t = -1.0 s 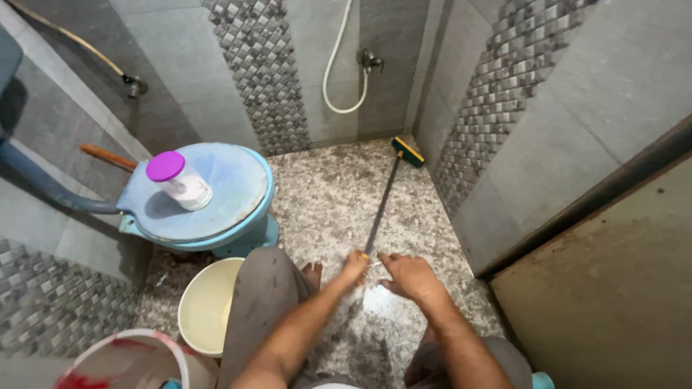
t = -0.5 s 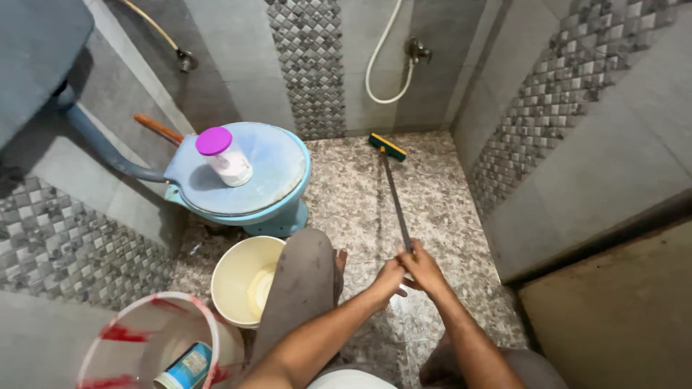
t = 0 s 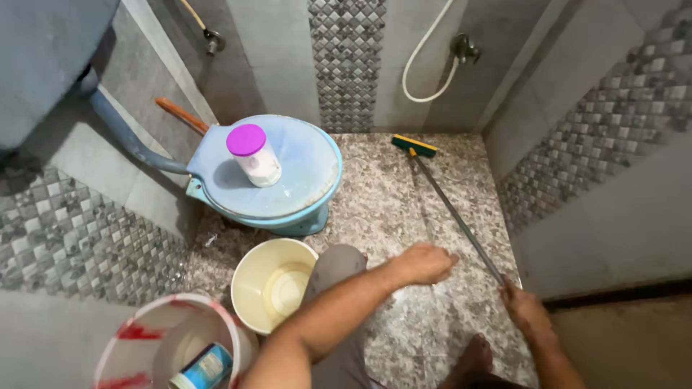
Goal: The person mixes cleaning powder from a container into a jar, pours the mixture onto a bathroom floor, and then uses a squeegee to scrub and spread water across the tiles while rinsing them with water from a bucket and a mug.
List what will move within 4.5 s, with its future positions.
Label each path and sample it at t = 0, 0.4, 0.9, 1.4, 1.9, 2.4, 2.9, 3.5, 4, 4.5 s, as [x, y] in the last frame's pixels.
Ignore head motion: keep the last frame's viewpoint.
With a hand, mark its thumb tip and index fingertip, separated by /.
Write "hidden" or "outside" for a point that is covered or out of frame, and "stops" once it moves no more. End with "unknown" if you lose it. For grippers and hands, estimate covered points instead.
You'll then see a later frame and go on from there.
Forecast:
long-handled green and yellow floor squeegee: [451, 209] [446, 189] [401, 186] [361, 183] [475, 199] [463, 203] [406, 191] [487, 200] [463, 192] [442, 192]
left hand: [444, 273]/[446, 268] [464, 274]/[466, 270] [473, 274]/[475, 269] [469, 273]/[473, 264] [469, 261]/[475, 250] [471, 269]/[478, 257] [478, 273]/[482, 263] [478, 280]/[487, 267] [477, 279]/[483, 269] [474, 273]/[480, 264]
right hand: [496, 288]/[501, 274] [497, 255]/[500, 245] [459, 236]/[462, 240] [410, 228]/[416, 225] [527, 269]/[536, 272] [523, 273]/[537, 275] [471, 244]/[480, 244] [496, 259]/[497, 262] [452, 261]/[453, 255] [459, 264]/[463, 255]

